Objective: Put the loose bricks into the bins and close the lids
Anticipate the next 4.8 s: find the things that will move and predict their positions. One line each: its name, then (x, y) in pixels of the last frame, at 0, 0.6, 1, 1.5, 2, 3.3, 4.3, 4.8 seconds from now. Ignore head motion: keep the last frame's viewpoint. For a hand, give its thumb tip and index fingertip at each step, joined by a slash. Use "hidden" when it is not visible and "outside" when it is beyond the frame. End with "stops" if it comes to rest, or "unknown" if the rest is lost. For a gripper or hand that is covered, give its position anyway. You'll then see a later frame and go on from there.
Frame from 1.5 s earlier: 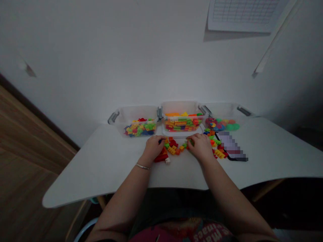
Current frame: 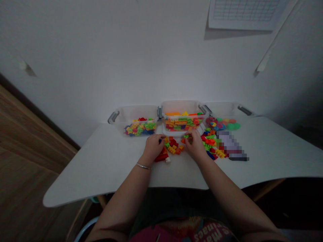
small green brick: (186, 136) (193, 111) hidden hidden hidden hidden hidden hidden
small orange brick: (183, 141) (183, 141) (183, 141) (183, 141) (183, 141) (184, 137) (192, 113) hidden
right hand: (187, 139)/(185, 135) (193, 114)/(192, 110) (187, 115)/(186, 116) (186, 118)/(183, 115) (186, 135)/(182, 132) (184, 138)/(182, 134) (194, 112)/(189, 115) (178, 142)/(176, 143)

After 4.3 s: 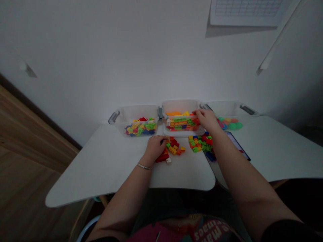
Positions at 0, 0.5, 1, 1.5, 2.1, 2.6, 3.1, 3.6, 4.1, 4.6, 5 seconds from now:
small yellow brick: (183, 149) (185, 143) (187, 138) (189, 131) (192, 118) hidden hidden hidden hidden hidden hidden
small red brick: hidden hidden hidden hidden hidden hidden hidden (180, 143) (181, 142) (181, 142) (185, 133)
right hand: (197, 111)/(192, 114) (180, 143)/(178, 144) (183, 146)/(182, 144) (191, 133)/(188, 130) (193, 117)/(190, 118) (192, 119)/(189, 116) (180, 146)/(173, 144) (182, 141)/(179, 140) (184, 142)/(184, 142) (182, 141)/(180, 138) (184, 135)/(183, 132)

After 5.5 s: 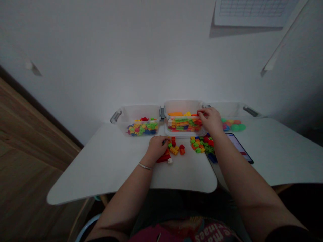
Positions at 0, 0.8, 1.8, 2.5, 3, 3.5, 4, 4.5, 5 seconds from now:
small red brick: (182, 147) (182, 147) (184, 145) (201, 110) (196, 116) hidden hidden hidden hidden
small orange brick: (183, 151) (183, 151) (183, 151) (183, 151) (183, 151) (183, 151) (190, 144) (190, 144) (194, 131)
right hand: (200, 112)/(197, 112) (202, 114)/(197, 112) (186, 144)/(180, 141) (202, 110)/(200, 108) (196, 114)/(194, 118) (200, 118)/(195, 116) (188, 146)/(187, 141) (188, 146)/(187, 142) (192, 133)/(189, 131)

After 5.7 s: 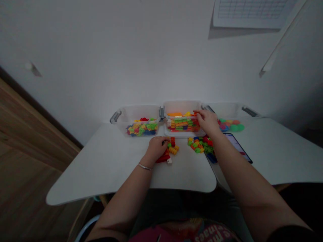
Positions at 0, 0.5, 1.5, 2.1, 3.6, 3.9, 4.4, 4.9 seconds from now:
small yellow brick: (177, 148) (177, 148) (180, 145) (194, 126) hidden hidden hidden hidden
small red brick: (173, 144) (173, 144) (173, 144) (173, 144) (173, 144) (176, 142) (180, 141) (182, 140)
right hand: (197, 114)/(193, 112) (197, 114)/(193, 115) (182, 146)/(179, 144) (193, 126)/(192, 118) (191, 127)/(186, 125) (178, 144)/(175, 142) (181, 142)/(180, 141) (182, 141)/(179, 140)

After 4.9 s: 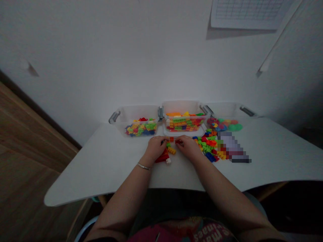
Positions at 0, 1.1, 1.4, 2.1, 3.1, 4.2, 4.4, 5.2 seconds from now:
small red brick: (178, 142) (192, 118) hidden hidden hidden hidden hidden hidden
small orange brick: (172, 139) (172, 139) (172, 139) (173, 140) (180, 134) hidden hidden hidden
right hand: (178, 143)/(175, 142) (191, 117)/(189, 120) (196, 117)/(193, 113) (176, 143)/(172, 141) (180, 135)/(176, 131) (199, 111)/(193, 111) (197, 117)/(191, 115) (175, 144)/(167, 141)

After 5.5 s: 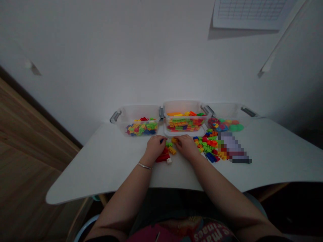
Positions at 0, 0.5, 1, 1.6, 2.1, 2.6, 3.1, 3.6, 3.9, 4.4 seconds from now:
yellow brick: (174, 141) (174, 141) (181, 125) (188, 118) hidden hidden hidden hidden hidden hidden
right hand: (177, 143)/(174, 138) (175, 142)/(176, 140) (182, 129)/(183, 127) (191, 117)/(186, 115) (188, 117)/(187, 119) (179, 136)/(174, 135) (176, 147)/(171, 143) (177, 147)/(170, 145) (181, 136)/(177, 135) (174, 143)/(167, 140)

